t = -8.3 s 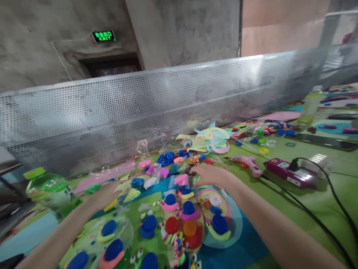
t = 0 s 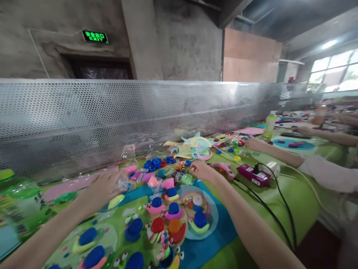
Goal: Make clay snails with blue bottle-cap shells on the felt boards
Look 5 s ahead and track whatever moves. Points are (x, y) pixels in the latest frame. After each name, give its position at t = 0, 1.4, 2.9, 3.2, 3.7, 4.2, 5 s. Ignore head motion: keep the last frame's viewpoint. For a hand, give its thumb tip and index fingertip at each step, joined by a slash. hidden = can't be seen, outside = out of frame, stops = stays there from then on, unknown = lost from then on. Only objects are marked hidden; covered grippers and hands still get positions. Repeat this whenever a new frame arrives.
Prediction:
bag of light green clay: (187, 179) (180, 172) (188, 168) (182, 177) (178, 180) (175, 190) (166, 214)
right hand: (188, 171)/(190, 169) (176, 181)/(175, 172) (183, 173)/(183, 166) (180, 184)/(176, 175) (175, 185)/(173, 180) unknown

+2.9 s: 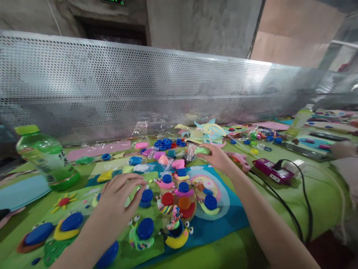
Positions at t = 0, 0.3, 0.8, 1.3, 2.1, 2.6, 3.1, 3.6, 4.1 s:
bag of light green clay: (201, 151) (194, 159) (190, 161) (187, 170) (179, 191) (163, 191) (159, 182) (184, 185) (168, 206)
left hand: (143, 189)/(145, 185) (142, 188)/(145, 184) (142, 196)/(150, 191) (144, 202)/(158, 194) (156, 205)/(164, 204) (142, 199)/(148, 199) (133, 191)/(139, 191) (138, 192)/(147, 188) (139, 209)/(144, 208)
right hand: (195, 155)/(196, 149) (191, 165)/(188, 157) (186, 165)/(184, 160) unknown

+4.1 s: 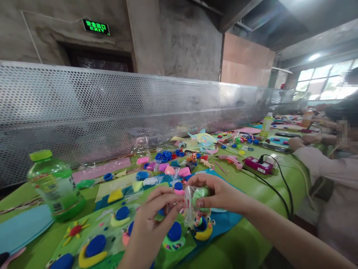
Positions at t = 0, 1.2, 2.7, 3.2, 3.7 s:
bag of light green clay: (199, 196) (206, 199) (225, 165) (227, 167) (229, 167)
left hand: (178, 202)/(182, 201) (186, 214)/(185, 209) (174, 194)/(170, 184) (184, 200)/(177, 194) (180, 198)/(174, 191)
right hand: (193, 206)/(186, 186) (198, 217)/(189, 190) (220, 162)/(220, 159) (224, 165)/(226, 163) (227, 165)/(230, 162)

